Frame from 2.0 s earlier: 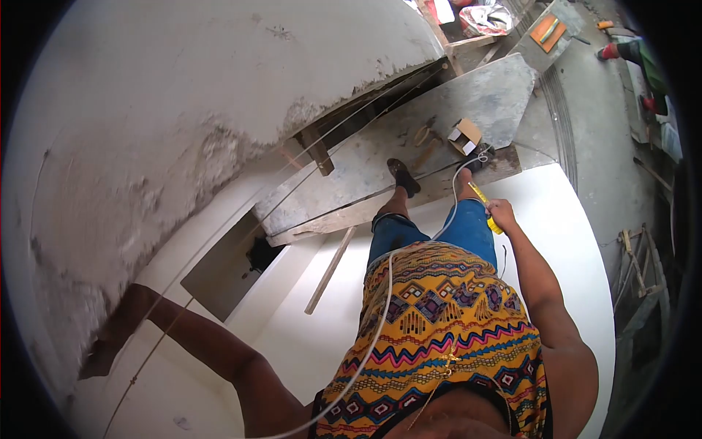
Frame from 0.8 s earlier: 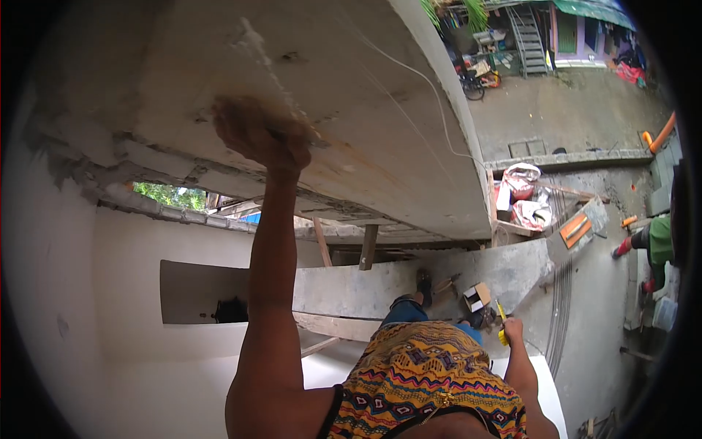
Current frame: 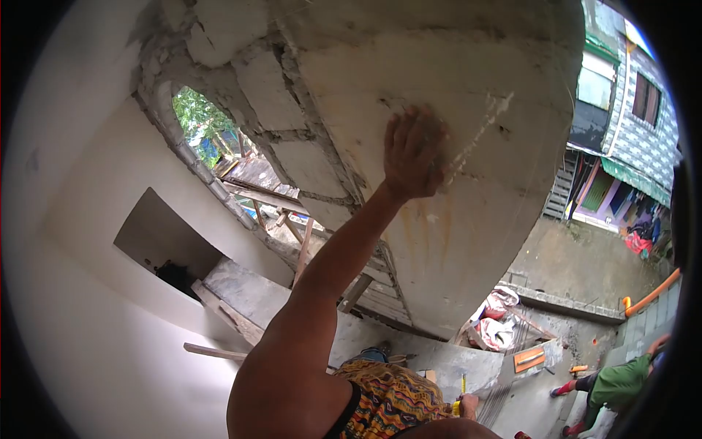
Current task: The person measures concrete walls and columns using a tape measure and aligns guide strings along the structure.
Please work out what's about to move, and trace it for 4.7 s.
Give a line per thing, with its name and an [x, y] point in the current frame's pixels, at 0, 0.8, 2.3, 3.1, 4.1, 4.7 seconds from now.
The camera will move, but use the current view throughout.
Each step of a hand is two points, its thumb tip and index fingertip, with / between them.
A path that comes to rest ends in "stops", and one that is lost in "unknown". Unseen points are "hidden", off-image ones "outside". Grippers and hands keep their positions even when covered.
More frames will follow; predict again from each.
yellow tape measure: [457, 407] [569, 369] hidden hidden hidden hidden
left hand: [446, 167]/[442, 124] [446, 152]/[455, 132] unknown
right hand: [461, 395]/[458, 397] [592, 346]/[581, 353] unknown

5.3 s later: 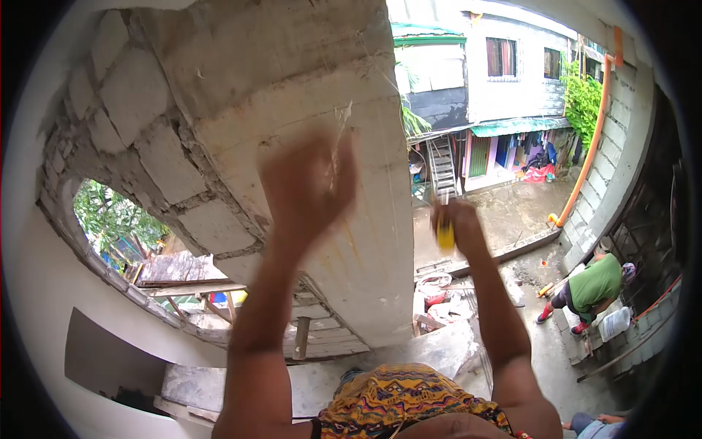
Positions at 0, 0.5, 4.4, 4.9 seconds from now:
yellow tape measure: [444, 234] [433, 361] hidden hidden
left hand: [360, 155]/[351, 167] [414, 350]/[413, 352] unknown
right hand: [444, 202]/[434, 214] [415, 349]/[418, 356] unknown

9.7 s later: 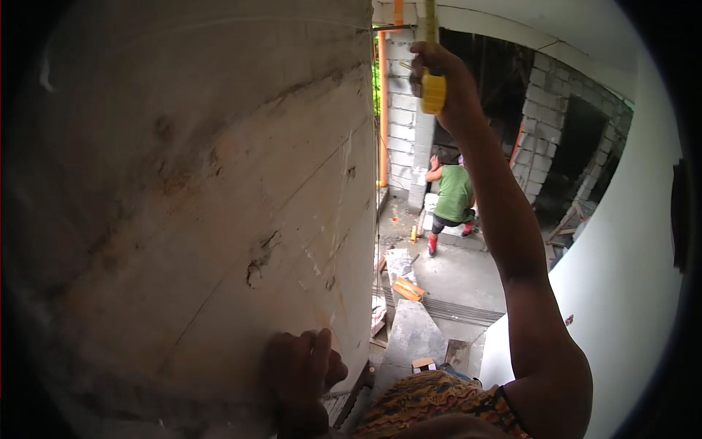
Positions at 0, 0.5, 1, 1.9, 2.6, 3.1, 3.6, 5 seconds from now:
yellow tape measure: [433, 92] [397, 70] [369, 78] [379, 81] [461, 311] [480, 331] [467, 334] [468, 324]
yellow pencil: [407, 66] hidden hidden hidden hidden hidden hidden [471, 287]
left hand: [332, 354]/[328, 340] [303, 314]/[308, 300] [440, 86]/[435, 64] [417, 97]/[406, 77] [192, 200]/[53, 140] [183, 190]/[105, 104] [241, 303]/[142, 284] [410, 353]/[405, 353]
right hand: [429, 51]/[412, 53] [379, 27]/[371, 45] [356, 40]/[344, 52] [365, 40]/[348, 39] [443, 305]/[442, 318] [461, 333]/[468, 342] [450, 327]/[456, 337] [463, 327]/[467, 326]

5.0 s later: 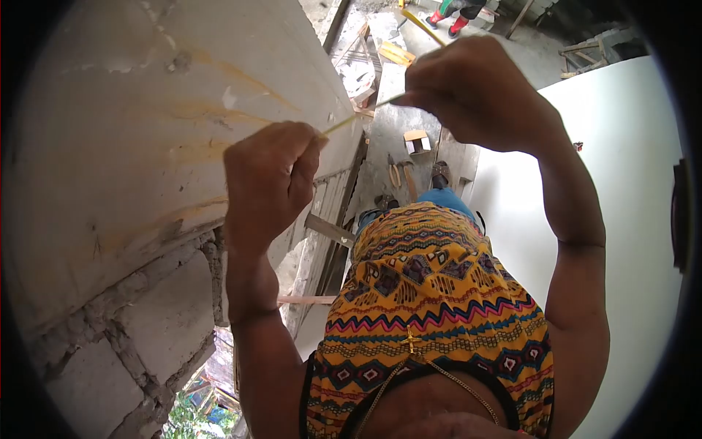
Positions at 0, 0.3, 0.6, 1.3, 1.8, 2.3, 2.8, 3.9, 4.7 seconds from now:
yellow tape measure: [422, 97] [466, 168] [495, 212] [491, 226] [498, 224] [503, 223] [492, 225] hidden hidden
left hand: [316, 144]/[311, 143] [369, 162]/[365, 139] [330, 145]/[319, 130] [310, 132]/[313, 130] [316, 129]/[316, 130] [315, 138]/[312, 135] [383, 200]/[384, 205] [78, 260]/[56, 246] [115, 246]/[77, 255]
right hand: [412, 101]/[423, 100] [448, 154]/[449, 158] [481, 196]/[487, 206] [486, 217]/[483, 222] [488, 209]/[489, 219] [491, 208]/[496, 218] [480, 210]/[484, 220] unknown

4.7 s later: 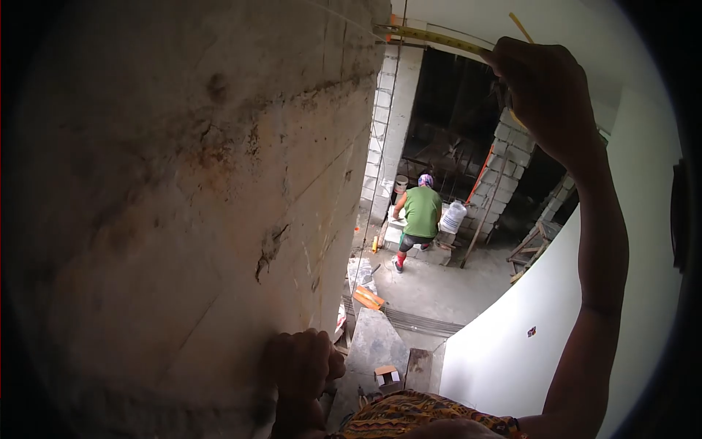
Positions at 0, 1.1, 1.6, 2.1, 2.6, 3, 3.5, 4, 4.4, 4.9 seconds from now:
yellow tape measure: [516, 112] [513, 110] [510, 109] [509, 108] [527, 225] [447, 397] [430, 406] [431, 413] stops
left hand: [331, 347]/[326, 332] [332, 345]/[334, 328] [336, 345]/[337, 324] [337, 343]/[339, 320] [326, 327]/[318, 310] [336, 386]/[316, 328] [343, 398]/[326, 333] stops
right hand: [499, 63]/[491, 58] [500, 69]/[490, 63] [502, 71]/[483, 52] [503, 74]/[484, 54] [524, 197]/[510, 185] [443, 385]/[441, 391] [422, 396]/[422, 401] [420, 402]/[422, 408] stops

